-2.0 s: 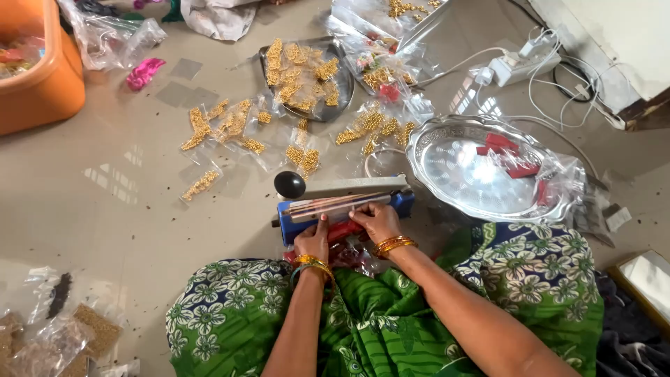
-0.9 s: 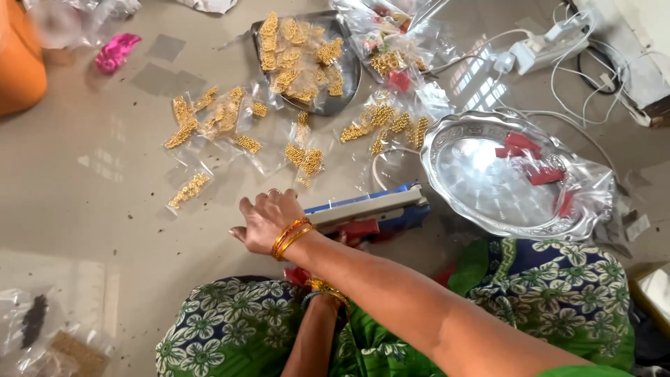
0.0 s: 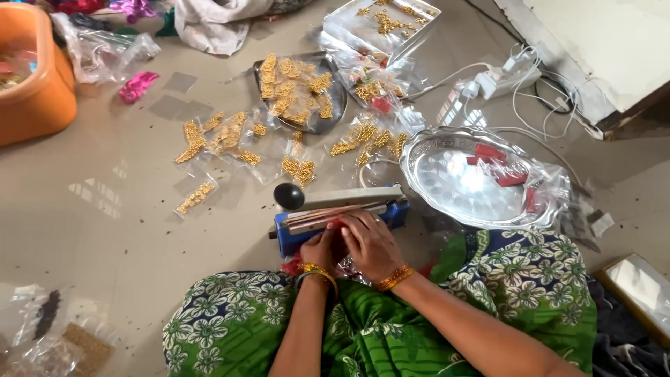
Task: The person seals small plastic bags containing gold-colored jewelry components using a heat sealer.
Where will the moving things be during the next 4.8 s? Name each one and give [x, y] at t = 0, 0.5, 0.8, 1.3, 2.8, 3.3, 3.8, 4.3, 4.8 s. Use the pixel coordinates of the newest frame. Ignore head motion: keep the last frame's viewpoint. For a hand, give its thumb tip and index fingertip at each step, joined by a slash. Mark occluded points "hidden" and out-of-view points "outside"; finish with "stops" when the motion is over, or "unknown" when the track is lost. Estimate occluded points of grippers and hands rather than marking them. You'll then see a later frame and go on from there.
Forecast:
small clear packet with red contents: hidden hidden [368, 231] [341, 239] [350, 228] [349, 232] [347, 227] [338, 217] [339, 219]
left hand: [328, 224]/[337, 229] [326, 228]/[329, 230] [302, 233]/[285, 229] [352, 250]/[349, 241] [329, 230]/[335, 238] [327, 232]/[332, 232] [306, 225]/[318, 213] [325, 224]/[332, 229] [324, 215]/[316, 214]
right hand: [340, 232]/[335, 214] [345, 233]/[341, 222] [380, 232]/[379, 221] [356, 242]/[353, 234] [254, 219]/[259, 192] [242, 233]/[259, 226] [251, 221]/[257, 190] [346, 228]/[348, 216] [442, 203]/[440, 191]

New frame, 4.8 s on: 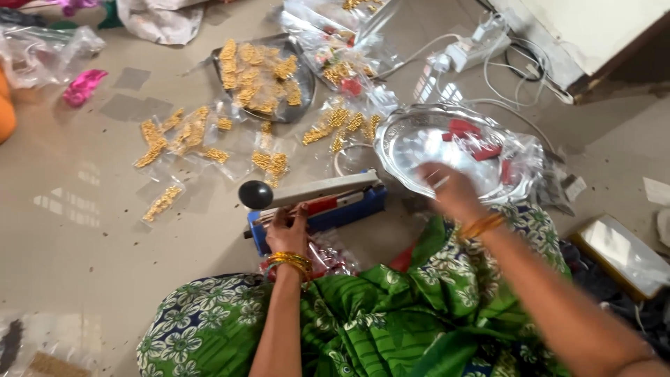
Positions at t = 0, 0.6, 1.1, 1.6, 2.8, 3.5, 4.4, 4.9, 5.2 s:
bunch of red packets: [464, 132] [464, 132] [464, 132] [464, 132] [453, 141] [451, 142] [452, 138] [450, 136] [450, 132]
left hand: [304, 205]/[296, 204] [278, 231]/[273, 230] [274, 238]/[263, 233] [271, 238]/[264, 235] [273, 237]/[272, 236] [326, 254]/[329, 239] [323, 267]/[318, 256] [315, 264]/[310, 257] [324, 262]/[327, 245]
right hand: [423, 182]/[420, 171] [519, 163]/[506, 142] [625, 163]/[636, 156] [519, 170]/[532, 166] [462, 137]/[457, 135] [456, 136]/[460, 127] [460, 133]/[465, 120] [453, 139]/[463, 130] [457, 126]/[464, 120]

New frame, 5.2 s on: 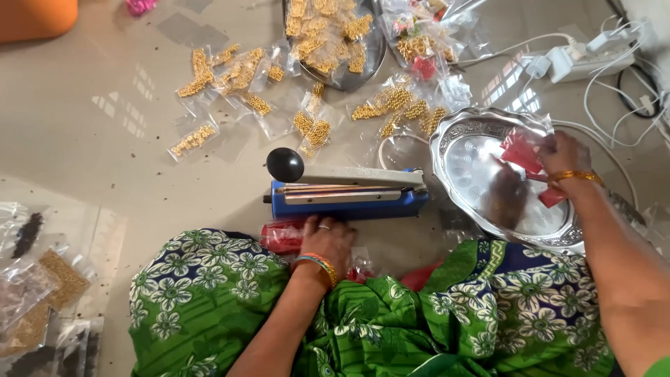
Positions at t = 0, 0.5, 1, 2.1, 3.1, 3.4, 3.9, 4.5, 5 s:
bunch of red packets: [522, 152] [413, 211] [389, 237] stops
small clear packet with red contents: hidden [551, 180] [501, 153] [480, 173] hidden hidden hidden hidden hidden
small clear packet with red contents: [552, 196] [552, 196] [552, 196] [552, 196] [552, 196] [552, 196] [476, 183] [397, 229] [352, 226]
left hand: [346, 250]/[353, 234] [355, 268]/[352, 255] [348, 261]/[349, 254] [343, 260]/[347, 255] [349, 253]/[350, 242] [350, 248]/[352, 235] [351, 247]/[353, 236] [368, 245]/[360, 203] [352, 228]/[355, 217]
right hand: [534, 148]/[544, 143] [437, 203]/[421, 192] [487, 145]/[486, 144] [479, 173]/[480, 165] [425, 201]/[425, 193] [475, 158]/[488, 149] [470, 172]/[475, 167] [398, 201]/[395, 195] [372, 196]/[369, 183]

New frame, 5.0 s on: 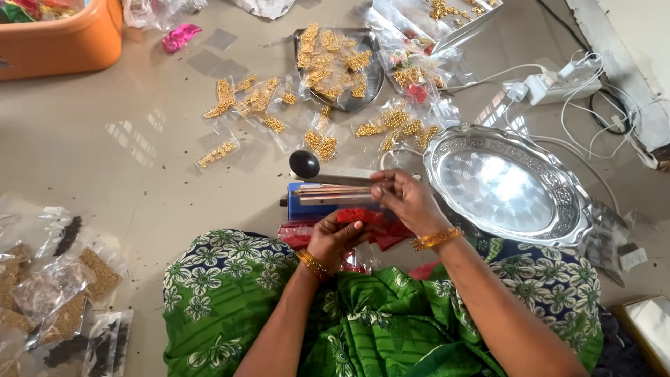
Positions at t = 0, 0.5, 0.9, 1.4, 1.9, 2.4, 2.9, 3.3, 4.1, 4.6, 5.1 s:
small clear packet with red contents: [359, 215] [359, 219] [355, 216] [359, 206] [363, 202] [359, 197] [352, 208] [347, 217] hidden hidden hidden
left hand: [357, 224]/[360, 215] [344, 209]/[342, 212] [339, 207]/[336, 223] [346, 207]/[349, 215] [338, 198]/[340, 200] [325, 190]/[331, 185] [313, 194]/[330, 178] [331, 210]/[338, 220] [326, 229]/[320, 217] [369, 247]/[369, 233] [344, 217]/[347, 220]
right hand: [375, 192]/[372, 182] [366, 212]/[369, 211] [363, 210]/[370, 214] [385, 185]/[390, 191] [261, 182]/[270, 161] [253, 175]/[279, 179] [302, 208]/[313, 166] [347, 226]/[356, 199] [404, 230]/[408, 220] [365, 228]/[362, 219] [366, 220]/[366, 222]

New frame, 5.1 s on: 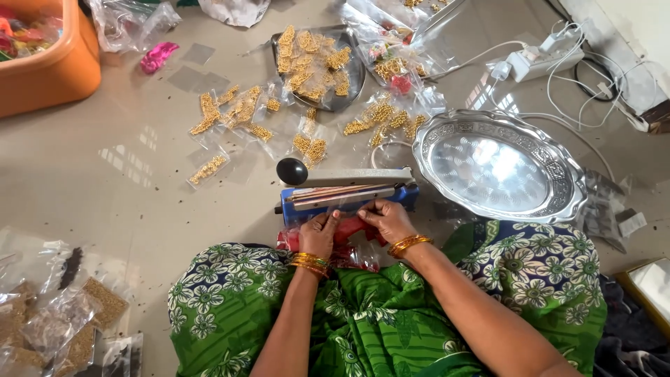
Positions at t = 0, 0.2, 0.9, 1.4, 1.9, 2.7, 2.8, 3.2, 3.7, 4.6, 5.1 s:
small clear packet with red contents: [350, 224] [346, 228] [353, 216] [357, 209] [356, 210] [356, 204] [356, 203] [350, 204] [345, 200] [345, 199] [350, 205]
left hand: [337, 212]/[341, 216] [332, 210]/[325, 218] [335, 209]/[339, 218] [321, 210]/[331, 205] [335, 217]/[339, 217] [336, 200]/[342, 204] [331, 199]/[337, 202] [316, 195]/[324, 194] [307, 193]/[317, 185] [325, 200]/[323, 201] [336, 202]/[332, 206]
right hand: [360, 213]/[359, 215] [355, 216]/[357, 220] [324, 181]/[333, 175] [226, 190]/[242, 166] [283, 245]/[285, 232] [273, 178]/[280, 147] [233, 179]/[242, 145] [232, 185]/[250, 169] [231, 172]/[254, 163] [365, 199]/[370, 192] [363, 200]/[365, 205]

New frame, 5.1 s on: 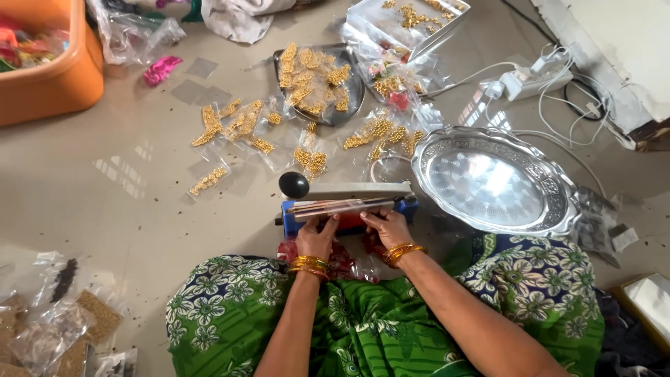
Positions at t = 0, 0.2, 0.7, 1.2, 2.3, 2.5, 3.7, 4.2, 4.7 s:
left hand: [337, 216]/[332, 219] [336, 219]/[336, 221] [314, 224]/[303, 243] [343, 237]/[334, 225] [341, 226]/[340, 219] [337, 226]/[341, 226] [332, 221]/[336, 228] [323, 221]/[323, 217] [317, 218]/[319, 212]
right hand: [364, 214]/[365, 218] [361, 217]/[362, 217] [389, 231]/[399, 221] [380, 231]/[383, 226] [365, 222]/[361, 220] [363, 225]/[361, 224] [377, 204]/[378, 211] [234, 197]/[251, 174] [235, 191]/[258, 181]

